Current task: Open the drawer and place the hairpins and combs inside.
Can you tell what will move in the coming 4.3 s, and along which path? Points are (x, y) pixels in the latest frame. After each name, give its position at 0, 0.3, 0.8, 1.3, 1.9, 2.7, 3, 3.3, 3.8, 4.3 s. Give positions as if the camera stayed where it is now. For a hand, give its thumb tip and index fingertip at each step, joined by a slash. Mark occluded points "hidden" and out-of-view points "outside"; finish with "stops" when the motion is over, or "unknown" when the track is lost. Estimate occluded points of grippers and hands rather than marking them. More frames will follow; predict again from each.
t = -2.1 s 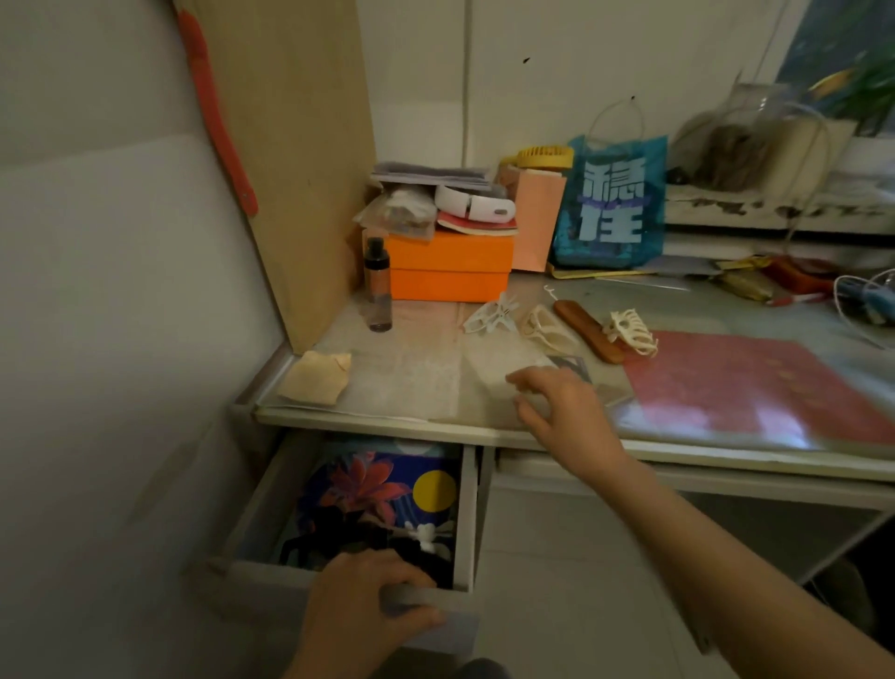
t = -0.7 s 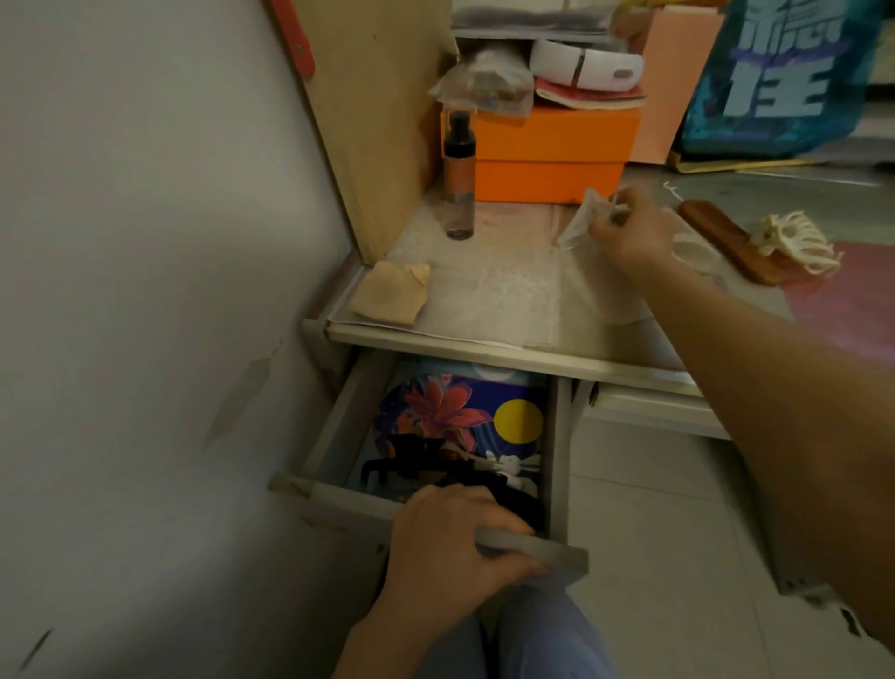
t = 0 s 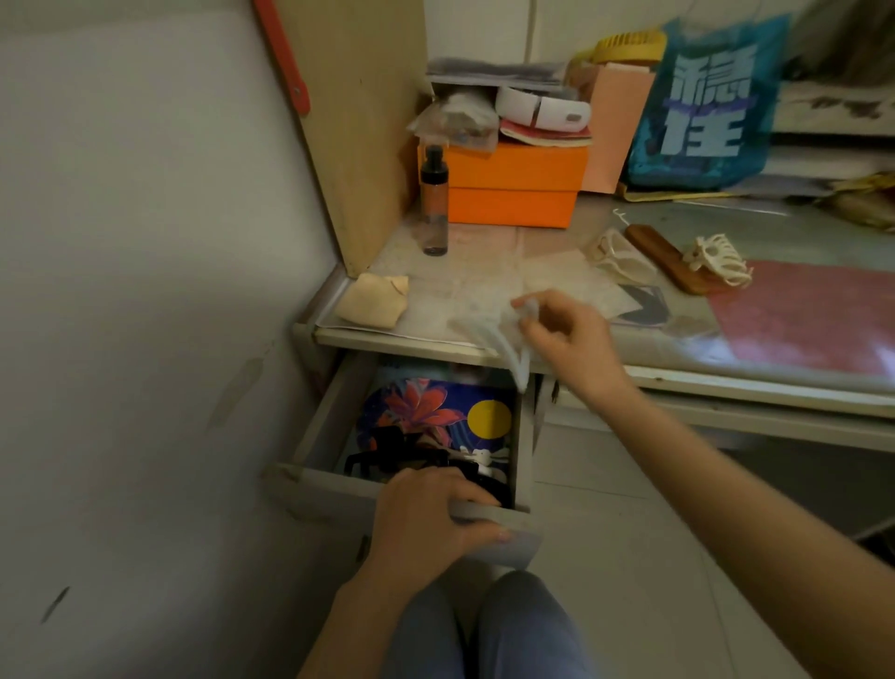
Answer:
pale blue hair claw clip: (501, 336) (479, 428) (470, 449) (487, 458) stops
translucent beige hair claw clip: (620, 258) (620, 258) (620, 258) (620, 258) (620, 258) (616, 248) (606, 265) (562, 300) (459, 416) (444, 423)
left hand: (519, 528)/(506, 503) (498, 526)/(487, 495) (499, 522)/(485, 497) (500, 527)/(489, 510) (513, 336)/(506, 313) (505, 339)/(505, 322) (516, 333)/(510, 308) (451, 355)/(450, 341) (370, 449)/(368, 433) (361, 456)/(360, 426)
right hand: (519, 318)/(508, 303) (491, 410)/(479, 403) (477, 430)/(473, 415) (544, 379)/(536, 358) (649, 305)/(644, 278) (606, 240)/(616, 229) (595, 264)/(609, 248) (563, 304)/(573, 271) (455, 430)/(455, 398) (439, 437)/(440, 399)

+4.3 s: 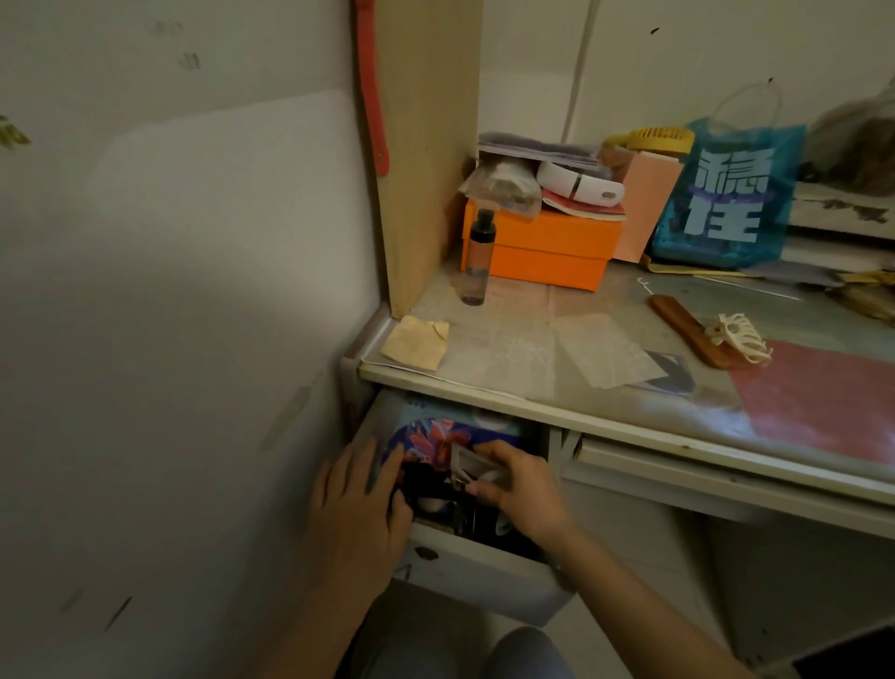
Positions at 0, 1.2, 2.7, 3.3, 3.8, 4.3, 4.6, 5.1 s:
translucent beige hair claw clip: (474, 469) hidden (502, 457) stops
cream openwork hair claw clip: (740, 337) (740, 337) (606, 364) (472, 477) (481, 476) stops
left hand: (397, 494)/(394, 464) (577, 361)/(574, 335) (498, 405)/(494, 366) (404, 483)/(403, 456) (409, 484)/(404, 445) (526, 377)/(528, 353) (550, 366)/(544, 341) (548, 370)/(537, 343)
right hand: (469, 483)/(472, 444) (687, 354)/(695, 325) (599, 385)/(613, 347) (472, 493)/(479, 456) (516, 456)/(515, 425) (655, 356)/(665, 331) (686, 341)/(694, 322) (693, 356)/(700, 361)

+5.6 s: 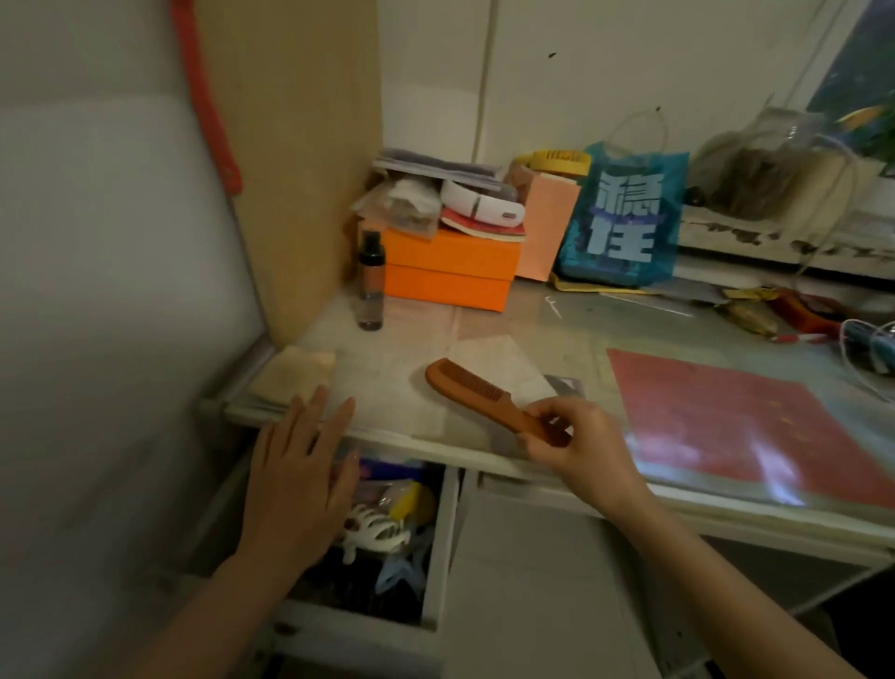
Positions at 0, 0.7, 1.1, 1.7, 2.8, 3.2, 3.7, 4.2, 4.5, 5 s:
grey desk drawer: (308, 627) (308, 627) (308, 627) (308, 627) (310, 598) (329, 534) (338, 499) (342, 495) (349, 483) (352, 467)
brown wooden comb: (492, 400) (307, 511) (302, 506) (274, 521) (274, 521) hidden hidden hidden hidden hidden
left hand: (353, 451)/(347, 401) (245, 510)/(250, 465) (255, 511)/(253, 474) (247, 614)/(188, 528) (299, 604)/(142, 560) (320, 557)/(199, 497) (316, 546)/(274, 472) (307, 549)/(279, 474) (304, 551)/(295, 468) (320, 522)/(310, 449)
right hand: (520, 441)/(520, 429) (333, 526)/(335, 501) (343, 518)/(336, 477) outside/(450, 562) (396, 620)/(431, 571) (410, 545)/(441, 520) (417, 508)/(462, 498) (355, 593)/(393, 522) (356, 563)/(396, 507) (355, 535)/(397, 468)

